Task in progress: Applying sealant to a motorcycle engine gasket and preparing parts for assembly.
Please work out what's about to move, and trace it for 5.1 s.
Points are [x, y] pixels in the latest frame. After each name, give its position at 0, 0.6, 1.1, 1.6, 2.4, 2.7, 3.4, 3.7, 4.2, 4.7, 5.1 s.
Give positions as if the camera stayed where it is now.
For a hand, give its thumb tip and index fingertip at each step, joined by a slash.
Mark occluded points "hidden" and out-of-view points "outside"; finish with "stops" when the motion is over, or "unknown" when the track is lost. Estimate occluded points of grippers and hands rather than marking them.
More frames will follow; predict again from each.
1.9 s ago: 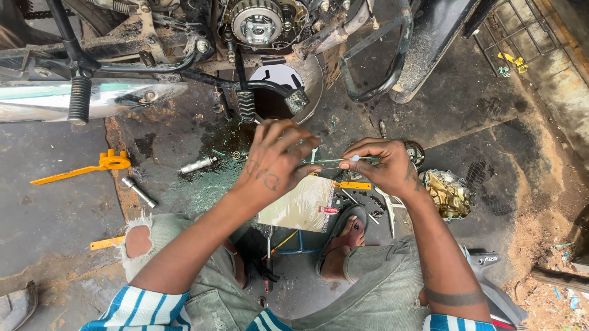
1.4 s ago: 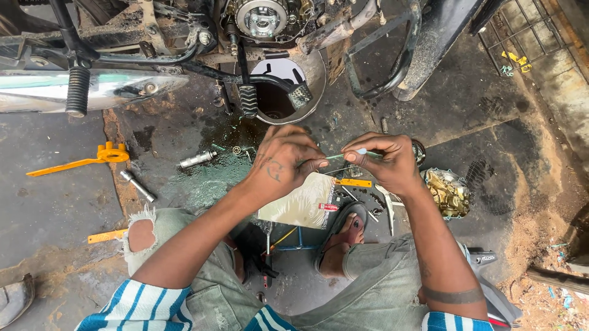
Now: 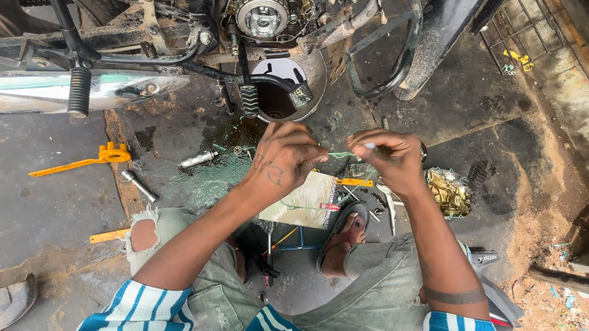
thin green engine gasket: [339, 154] [340, 149] [333, 147] [331, 163] [338, 158] [345, 151] [329, 160] [350, 158] [331, 155] [340, 163] [354, 156]
left hand: [318, 163]/[326, 153] [313, 157]/[315, 143] [308, 156]/[308, 142] [314, 170]/[324, 162] [316, 166]/[317, 158] [311, 161]/[312, 153] [314, 168]/[322, 157] [315, 160]/[317, 151] [310, 171]/[316, 128] [317, 165]/[327, 161] [320, 163]/[320, 153]
right hand: [355, 154]/[356, 147] [364, 156]/[370, 136] [355, 155]/[358, 145] [335, 166]/[335, 159] [352, 153]/[351, 148] [380, 143]/[385, 130] [339, 166]/[338, 155] [385, 146]/[389, 142] [345, 163]/[347, 156] [358, 165]/[356, 156] [374, 170]/[382, 145]

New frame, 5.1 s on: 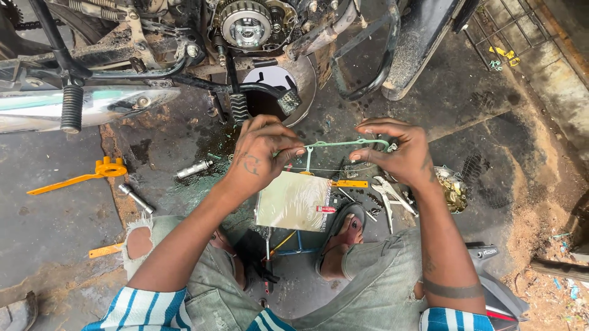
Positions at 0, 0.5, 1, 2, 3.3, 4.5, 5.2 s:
thin green engine gasket: [335, 144] [323, 142] [316, 149] [318, 140] [308, 140] [313, 155] [310, 152]
left hand: [301, 155]/[301, 145] [301, 165]/[300, 126] [296, 159]/[305, 148] [303, 166]/[302, 125] [282, 143]/[280, 133] [291, 163]/[302, 153] [285, 164]/[294, 155]
right hand: [357, 156]/[362, 130] [335, 149]/[335, 140] [325, 156]/[324, 145] [334, 150]/[334, 142] [336, 154]/[338, 145] [320, 162]/[321, 153] [324, 163]/[330, 154]

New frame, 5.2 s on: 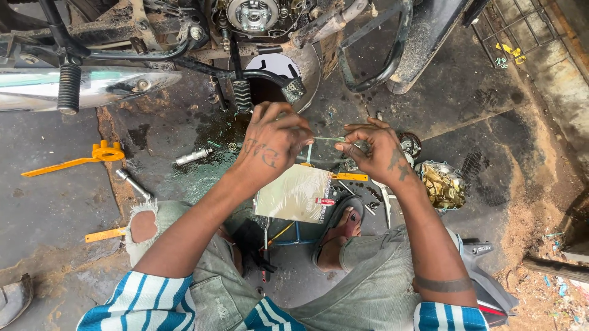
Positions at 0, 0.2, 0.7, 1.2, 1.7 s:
thin green engine gasket: [327, 139] [326, 140] [323, 139] [316, 128] [309, 118]
left hand: [302, 147]/[311, 139] [301, 146]/[308, 138] [296, 144]/[302, 133] [286, 134]/[285, 124] [277, 123]/[274, 116]

